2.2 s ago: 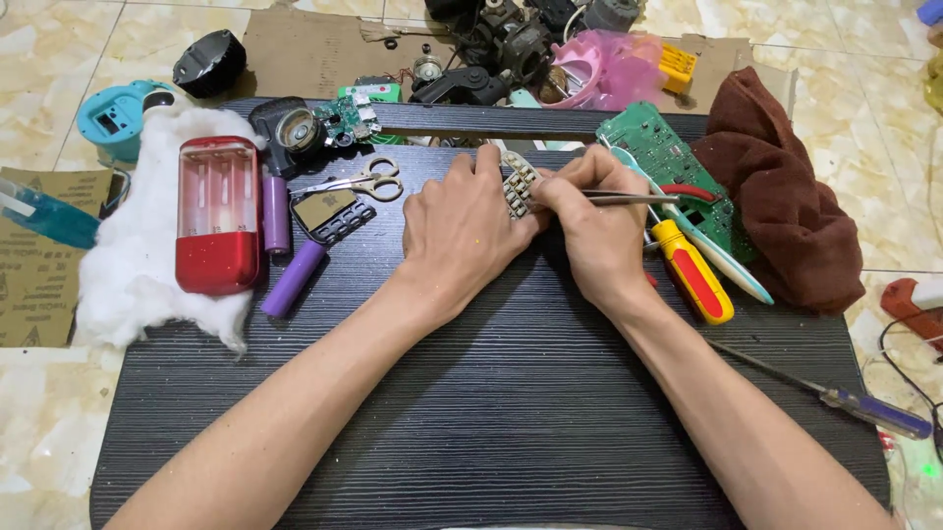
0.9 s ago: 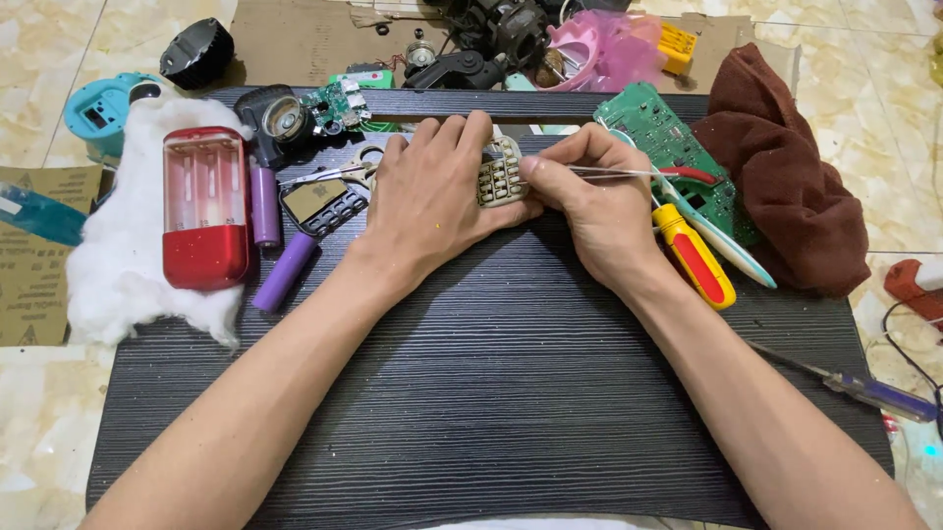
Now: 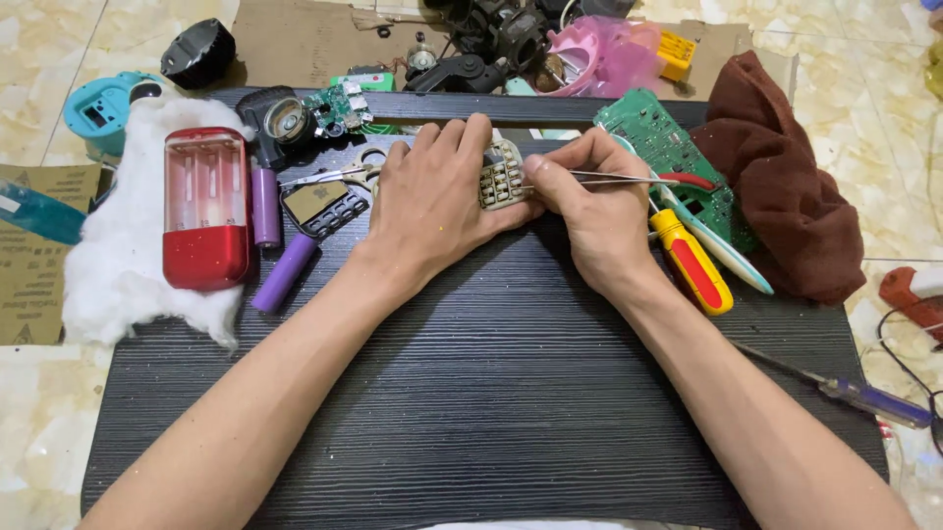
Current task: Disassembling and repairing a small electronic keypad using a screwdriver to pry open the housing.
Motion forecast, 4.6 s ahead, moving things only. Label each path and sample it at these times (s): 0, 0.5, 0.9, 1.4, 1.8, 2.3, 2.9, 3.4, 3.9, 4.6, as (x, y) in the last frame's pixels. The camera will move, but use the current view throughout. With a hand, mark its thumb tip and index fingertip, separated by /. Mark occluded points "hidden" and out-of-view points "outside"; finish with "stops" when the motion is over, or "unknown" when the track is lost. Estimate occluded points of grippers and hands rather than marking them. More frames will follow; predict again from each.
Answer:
beige plastic keypad housing: (492, 178) (491, 168) (481, 194) (478, 199) (476, 198) (473, 198) (473, 198) (474, 200) (472, 199) (479, 193)
left hand: (522, 203)/(477, 150) (514, 198)/(470, 144) (509, 173)/(486, 124) (506, 157)/(510, 117) (508, 156)/(505, 123) (509, 157)/(503, 122) (512, 156)/(504, 124) (511, 157)/(502, 127) (512, 157)/(503, 125) (505, 136)/(493, 117)
right hand: (537, 157)/(552, 163) (538, 153)/(562, 142) (555, 157)/(575, 148) (541, 178)/(561, 174) (538, 177)/(558, 176) (536, 182)/(556, 179) (537, 178)/(560, 176) (540, 168)/(564, 169) (536, 181)/(559, 178) (532, 172)/(553, 171)

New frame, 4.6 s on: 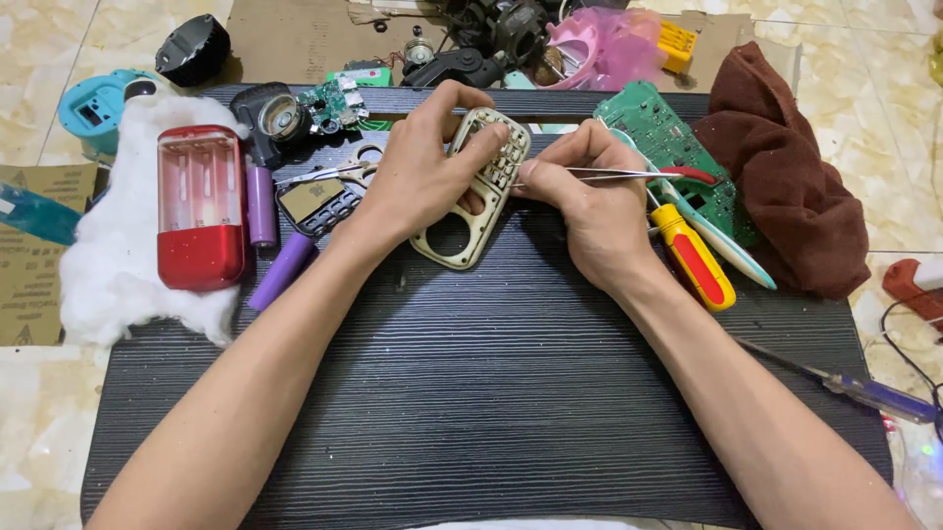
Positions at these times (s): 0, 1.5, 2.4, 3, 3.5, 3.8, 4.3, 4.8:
beige plastic keypad housing: (477, 191) (479, 190) (477, 192) (479, 185) (501, 181) (492, 178) (488, 176) (480, 176)
metal tweezers: (597, 175) (595, 172) (584, 171) (591, 166) (604, 176) (591, 174) (557, 198) (549, 204)
left hand: (503, 134)/(491, 115) (504, 133)/(492, 113) (507, 133)/(490, 117) (497, 120)/(476, 106) (471, 113)/(459, 120) (421, 93)/(494, 99) (431, 102)/(483, 91) (430, 107)/(479, 94)
right hand: (530, 171)/(551, 170) (537, 154)/(547, 155) (526, 164)/(541, 162) (536, 154)/(554, 153) (551, 136)/(546, 147) (533, 160)/(560, 149) (512, 167)/(530, 186) (499, 174)/(521, 196)

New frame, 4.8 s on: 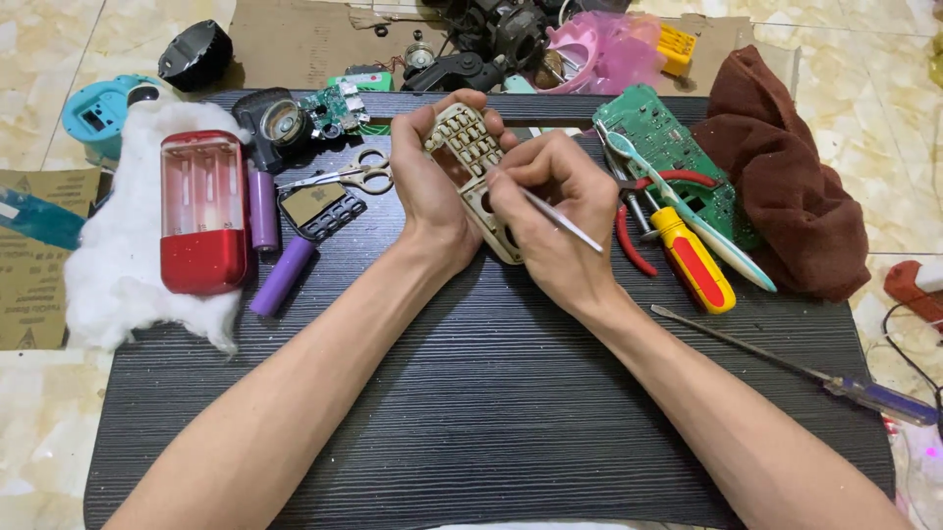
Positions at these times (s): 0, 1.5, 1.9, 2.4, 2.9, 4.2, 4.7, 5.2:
metal tweezers: (544, 208) (560, 201) (558, 201) (563, 200) (547, 208) stops
right hand: (494, 178)/(516, 200) (509, 171)/(526, 187) (507, 171)/(526, 190) (514, 172)/(524, 182) (501, 179)/(525, 199) (504, 173)/(523, 191) (498, 182)/(521, 204) (500, 179)/(521, 200)

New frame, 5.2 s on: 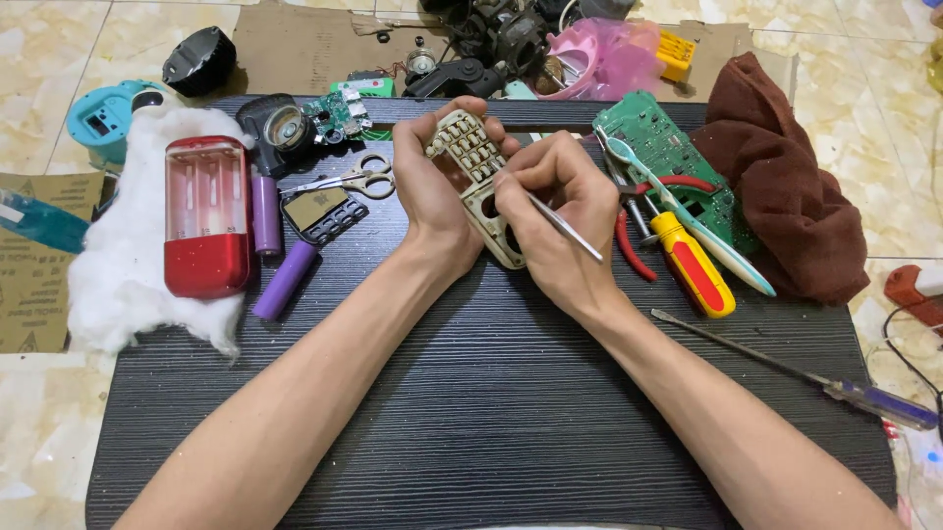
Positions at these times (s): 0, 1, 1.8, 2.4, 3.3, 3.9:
right hand: (502, 182)/(522, 203) (503, 175)/(520, 195) (504, 175)/(522, 194) (501, 179)/(521, 176) (495, 164)/(510, 174) (489, 167)/(509, 180)

